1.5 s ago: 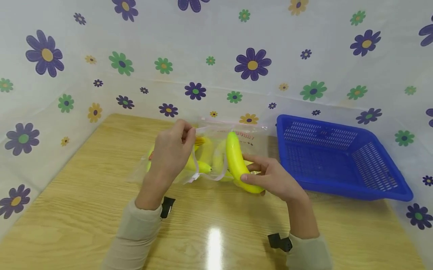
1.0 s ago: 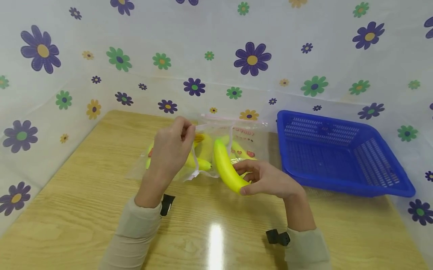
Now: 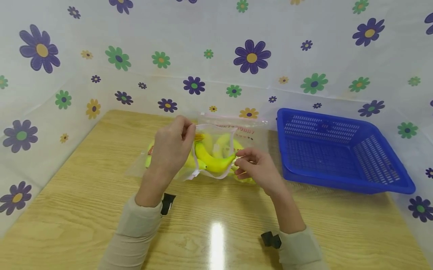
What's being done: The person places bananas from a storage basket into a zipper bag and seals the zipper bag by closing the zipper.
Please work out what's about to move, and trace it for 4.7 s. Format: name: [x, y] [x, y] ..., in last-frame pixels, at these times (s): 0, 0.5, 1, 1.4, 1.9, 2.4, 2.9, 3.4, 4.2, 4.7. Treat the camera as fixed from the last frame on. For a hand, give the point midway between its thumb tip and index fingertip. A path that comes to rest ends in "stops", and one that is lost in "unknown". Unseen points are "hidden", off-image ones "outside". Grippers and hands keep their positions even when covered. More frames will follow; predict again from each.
yellow banana: [212, 161] [209, 162] [203, 158] [181, 141] hidden hidden hidden hidden hidden hidden
clear zipper bag of bananas: [189, 156] [190, 157] [186, 155] [175, 135] [173, 157] [189, 146] [190, 157] [191, 158] [185, 129] [202, 126]
left hand: [188, 128] [190, 128] [187, 130] [151, 92] [185, 127] [192, 166] [194, 159] [166, 159] [150, 130] [159, 142]
right hand: [229, 157] [221, 159] [216, 152] [204, 110] [199, 115] [208, 119] [209, 128] [215, 129] [172, 90] [194, 75]

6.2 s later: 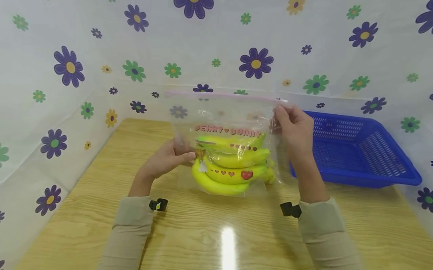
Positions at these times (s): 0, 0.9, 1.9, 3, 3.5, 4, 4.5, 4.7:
clear zipper bag of bananas: [225, 146] [234, 158] [237, 158] [234, 161] [235, 161] [235, 160] [233, 162] [233, 162]
left hand: [187, 153] [194, 146] [187, 125] [261, 123] [268, 131] [260, 130] [253, 138] [251, 138]
right hand: [264, 111] [274, 126] [283, 129] [270, 132] [269, 132] [272, 130] [260, 137] [259, 139]

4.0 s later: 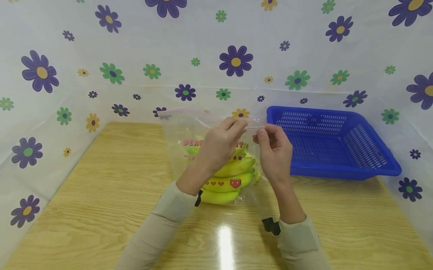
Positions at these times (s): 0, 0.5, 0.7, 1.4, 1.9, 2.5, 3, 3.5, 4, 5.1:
left hand: [239, 129] [231, 138] [229, 138] [223, 134] [217, 131] [208, 130] [200, 128] [191, 125] [182, 123] [164, 123]
right hand: [251, 129] [239, 137] [237, 138] [238, 137] [240, 136] [242, 136] [242, 137] [244, 136] [246, 135] [248, 135]

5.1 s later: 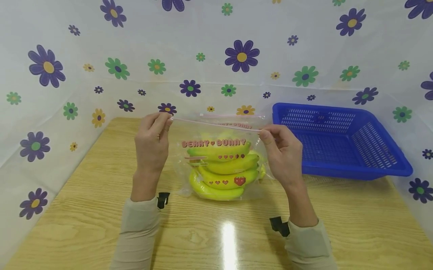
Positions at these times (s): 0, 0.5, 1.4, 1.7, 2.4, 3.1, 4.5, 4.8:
clear zipper bag of bananas: [219, 159] [219, 158] [223, 153] [215, 141] [207, 119] [163, 122] [160, 138] [158, 138]
left hand: [168, 119] [160, 118] [183, 143] [171, 130] [169, 131] [138, 129] [143, 130] [144, 137]
right hand: [253, 133] [258, 131] [263, 128] [246, 144] [229, 133] [188, 132] [162, 142] [161, 151]

